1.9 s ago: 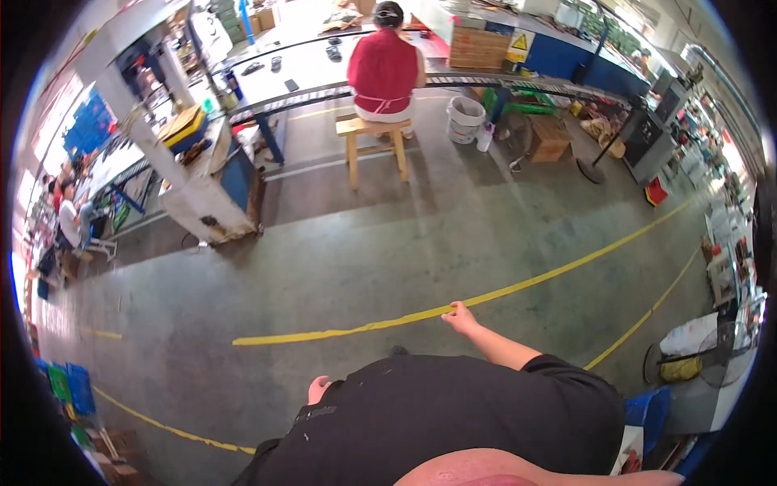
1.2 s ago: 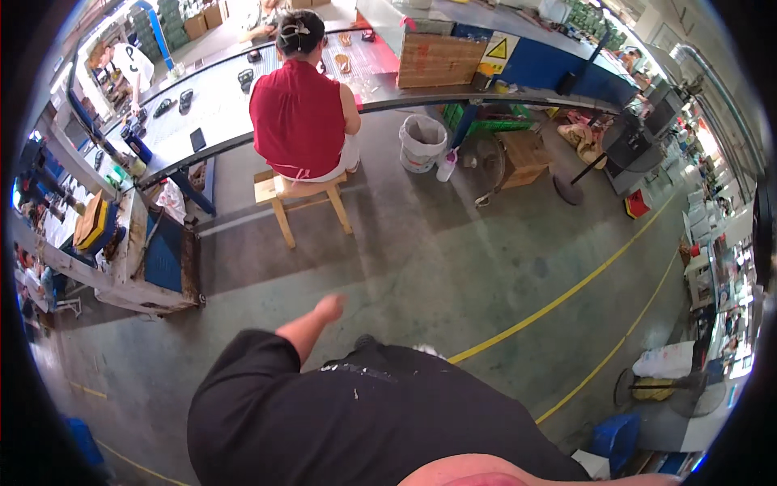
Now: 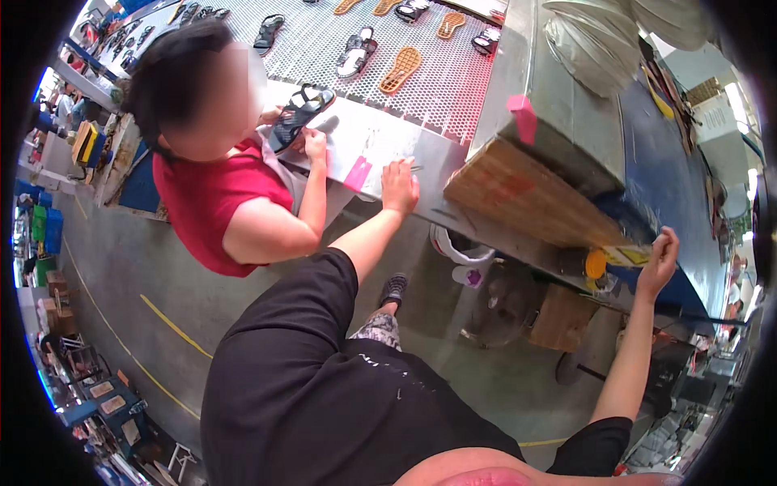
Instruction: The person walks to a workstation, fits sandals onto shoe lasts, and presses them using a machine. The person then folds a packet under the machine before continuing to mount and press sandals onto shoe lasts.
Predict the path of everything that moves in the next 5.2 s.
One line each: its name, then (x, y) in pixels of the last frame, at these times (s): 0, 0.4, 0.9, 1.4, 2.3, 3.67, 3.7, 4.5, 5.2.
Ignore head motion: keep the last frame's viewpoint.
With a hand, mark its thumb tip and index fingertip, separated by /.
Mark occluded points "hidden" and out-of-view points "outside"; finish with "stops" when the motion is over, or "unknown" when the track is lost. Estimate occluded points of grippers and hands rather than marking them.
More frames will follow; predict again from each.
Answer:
left hand: (416, 180)/(412, 161) (433, 167)/(422, 145) (434, 173)/(420, 147) (420, 280)/(413, 277) (387, 355)/(383, 349) (372, 353)/(371, 343) (372, 352)/(371, 343) (377, 350)/(377, 343) (385, 352)/(380, 342)
right hand: (661, 240)/(662, 231) (674, 200)/(678, 193) (672, 190)/(675, 186) (670, 185)/(674, 182) (662, 181)/(669, 176) stops

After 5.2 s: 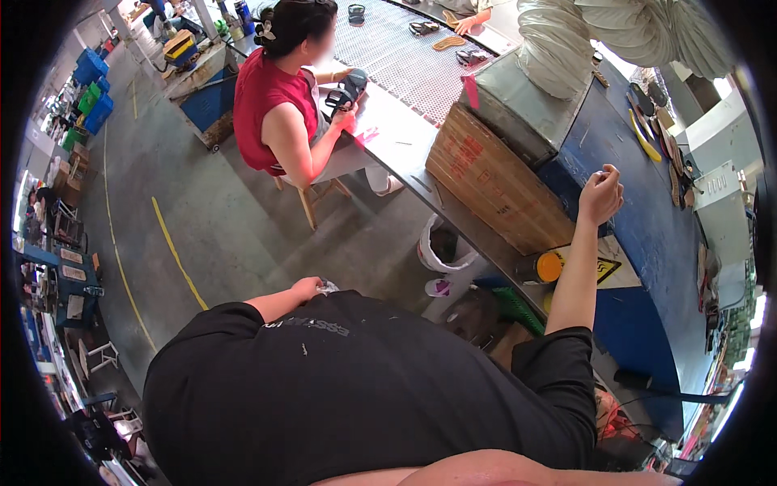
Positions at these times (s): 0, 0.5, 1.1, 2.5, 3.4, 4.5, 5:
left hand: (322, 295)/(322, 287) (356, 280)/(357, 278) (288, 334)/(287, 331) (146, 278)/(143, 254) (88, 295)/(83, 290) (115, 343)/(118, 343) (95, 361)/(96, 362)
right hand: (602, 175)/(608, 169) (603, 179)/(606, 172) (609, 178)/(614, 170) (137, 269)/(126, 282) (96, 311)/(99, 325) (80, 295)/(81, 295) (72, 293)/(74, 291)

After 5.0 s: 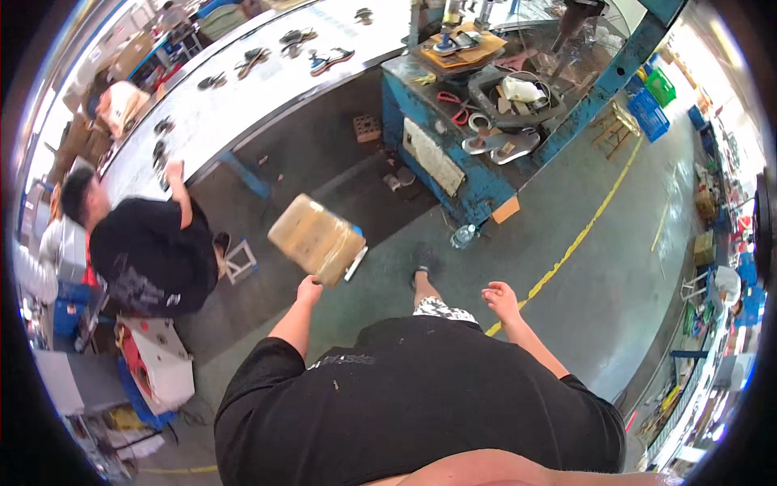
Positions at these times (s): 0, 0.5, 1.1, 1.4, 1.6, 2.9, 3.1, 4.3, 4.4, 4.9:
silver shoe last with blue heel: (330, 60) (330, 60) (335, 62) (344, 64) (348, 69) (348, 69) (348, 69) (357, 47) (351, 38) (387, 46)
black strappy sandal: (331, 62) (331, 62) (338, 60) (347, 59) (351, 64) (351, 64) (351, 64) (360, 49) (355, 39) (393, 49)
black strappy sandal: (363, 16) (363, 16) (363, 16) (363, 16) (363, 16) (315, 54) (318, 50) (314, 68) (339, 63) (349, 6)
left hand: (321, 289)/(318, 280) (320, 210)/(318, 202) (319, 89)/(315, 72) (331, 80)/(329, 64) (317, 80)/(319, 68) (298, 69)/(301, 57) (318, 58)/(304, 55) (307, 54)/(317, 58) (324, 45)/(335, 48) (375, 50)/(387, 54)
right hand: (485, 294)/(488, 284) (447, 124)/(450, 116) (437, 65)/(459, 63) (441, 71)/(456, 77) (443, 63)/(462, 69) (354, 79)/(361, 76) (327, 81)/(345, 71) (342, 50)/(357, 40) (338, 42)/(351, 33) (362, 53)/(383, 46)

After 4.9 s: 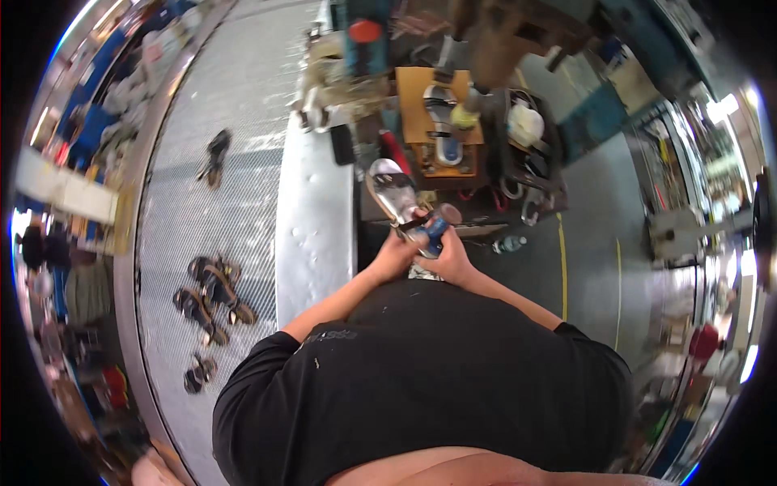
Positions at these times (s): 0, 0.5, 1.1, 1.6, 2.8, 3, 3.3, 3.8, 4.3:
silver shoe last with blue heel: (407, 209) (499, 201) (450, 127) (455, 120) (385, 234) (432, 188) (446, 131) (452, 119) (448, 136)
silver shoe last with blue heel: (443, 125) (447, 122) (317, 249) (315, 263) stops
black strappy sandal: (398, 198) (497, 192) (448, 115) (453, 110) (214, 147) stops
black strappy sandal: (441, 117) (445, 115) (315, 243) (313, 256) stops
black strappy sandal: (222, 290) (222, 290) (222, 290) (225, 279) (346, 198) (425, 179) (444, 120) (451, 109) (451, 124)
black strappy sandal: (199, 315) (199, 315) (199, 315) (199, 315) (199, 315) (199, 315) (199, 315) (199, 315) (197, 293)
left hand: (414, 234)/(416, 219) (455, 166)/(446, 135) (345, 288)/(320, 271) (260, 299)/(244, 316) (371, 218)/(377, 210) (426, 237)/(420, 215) (394, 267)/(389, 248) (259, 331)/(240, 339) (225, 307)/(221, 311)
right hand: (419, 260)/(432, 228) (487, 240)/(506, 222) (441, 158)/(460, 145) (451, 146)/(474, 137) (411, 273)/(414, 237) (435, 230)/(449, 200) (438, 171)/(457, 158) (448, 144)/(473, 133) (447, 169)/(473, 152)

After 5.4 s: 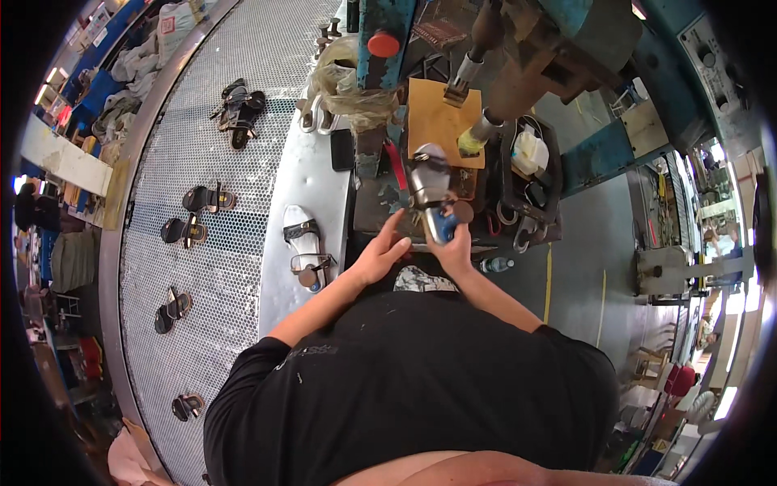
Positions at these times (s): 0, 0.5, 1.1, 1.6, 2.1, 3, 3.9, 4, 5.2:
silver shoe last with blue heel: (433, 194) (449, 148) (444, 152) (444, 152) (444, 152) (389, 220) (298, 300) stops
silver shoe last with blue heel: (305, 248) (305, 248) (304, 248) (309, 240) (359, 263) (461, 177) (458, 147) (458, 148) (333, 292)
black strappy sandal: (303, 242) (303, 242) (302, 243) (306, 232) (228, 191) stops
black strappy sandal: (430, 183) (445, 136) (443, 142) (443, 142) (443, 142) (393, 209) (296, 292) stops
black strappy sandal: (209, 199) (209, 199) (208, 212) (255, 297) (306, 196) (456, 165) (451, 138) (452, 139) (194, 200)
black strappy sandal: (183, 231) (183, 231) (183, 231) (183, 231) (183, 231) (183, 231) (193, 247) (193, 246) (260, 227)
left hand: (407, 244)/(403, 218) (309, 254)/(303, 236) (232, 209)/(234, 192) (291, 311)/(288, 290) (331, 223)/(341, 214) (388, 263)/(380, 235) (204, 272)/(184, 277) (204, 270)/(186, 275) (285, 249)/(294, 240)
right hand: (427, 233)/(448, 209) (442, 188)/(467, 169) (328, 295)/(325, 263) (327, 267)/(329, 237) (397, 296)/(399, 264) (448, 212)/(467, 187) (456, 167)/(484, 156) (456, 169)/(484, 157) (385, 313)/(381, 283)

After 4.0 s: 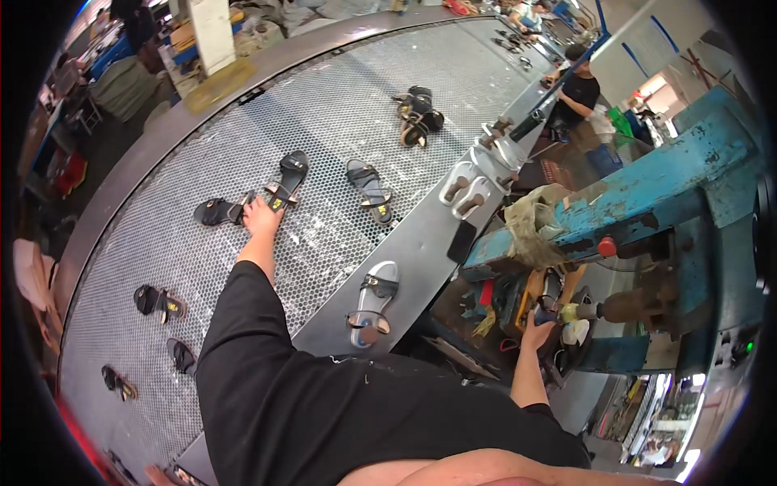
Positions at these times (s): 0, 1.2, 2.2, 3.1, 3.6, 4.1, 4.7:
silver shoe last with blue heel: (548, 298) (450, 349) (553, 302) (514, 337) (418, 355) (530, 318) (540, 299)
black strappy sandal: (550, 289) (340, 156) stops
black strappy sandal: (287, 181) (381, 239) (557, 290) (513, 328) (302, 184) stops
black strappy sandal: (222, 213) (222, 213) (222, 213) (318, 282) (333, 284) (550, 323) (553, 299)
left hand: (282, 212)/(261, 198) (413, 280)/(417, 277) (356, 338)/(353, 325) (348, 289)/(354, 283) (373, 274)/(380, 272) (471, 350)/(473, 331) (269, 328)/(261, 309)
right hand: (534, 309)/(555, 313) (455, 381)/(469, 359) (533, 314)/(548, 317) (498, 339)/(520, 335) (443, 390)/(449, 356) (499, 334)/(521, 329) (518, 315)/(540, 318)

